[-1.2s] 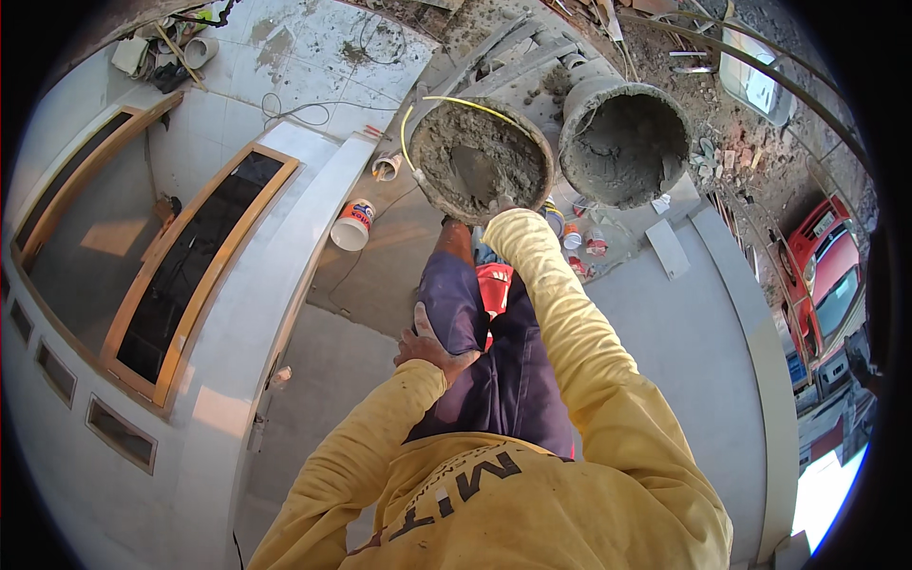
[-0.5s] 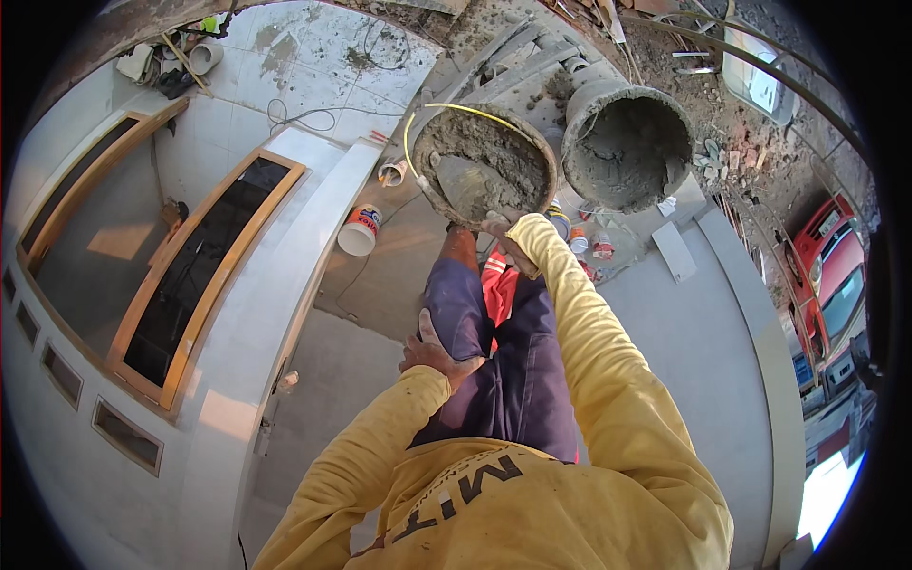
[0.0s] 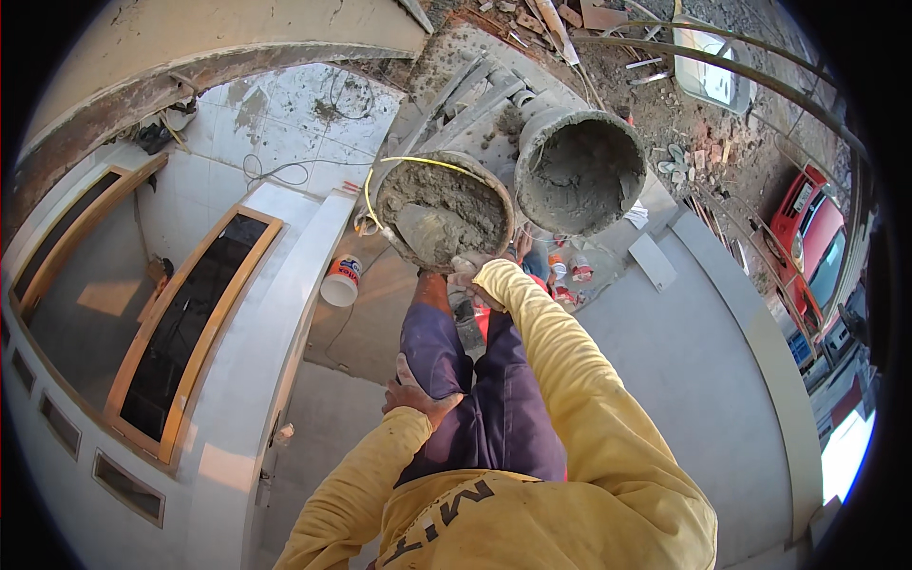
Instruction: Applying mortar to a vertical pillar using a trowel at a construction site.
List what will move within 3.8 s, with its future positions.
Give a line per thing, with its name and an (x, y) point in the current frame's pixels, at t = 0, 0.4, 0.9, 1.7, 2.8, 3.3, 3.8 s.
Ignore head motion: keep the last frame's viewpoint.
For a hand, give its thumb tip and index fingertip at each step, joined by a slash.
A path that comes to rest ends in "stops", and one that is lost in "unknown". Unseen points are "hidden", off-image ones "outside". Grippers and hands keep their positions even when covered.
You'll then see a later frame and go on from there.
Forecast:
metal mortar trowel: (430, 237) (456, 229) (459, 239) (490, 253) (446, 242) (506, 248) (451, 242)
right hand: (455, 280)/(458, 271) (475, 280)/(469, 274) (464, 299)/(467, 286) (492, 283)/(503, 269) (468, 273)/(468, 259) (512, 291)/(527, 274) (464, 267)/(473, 253)

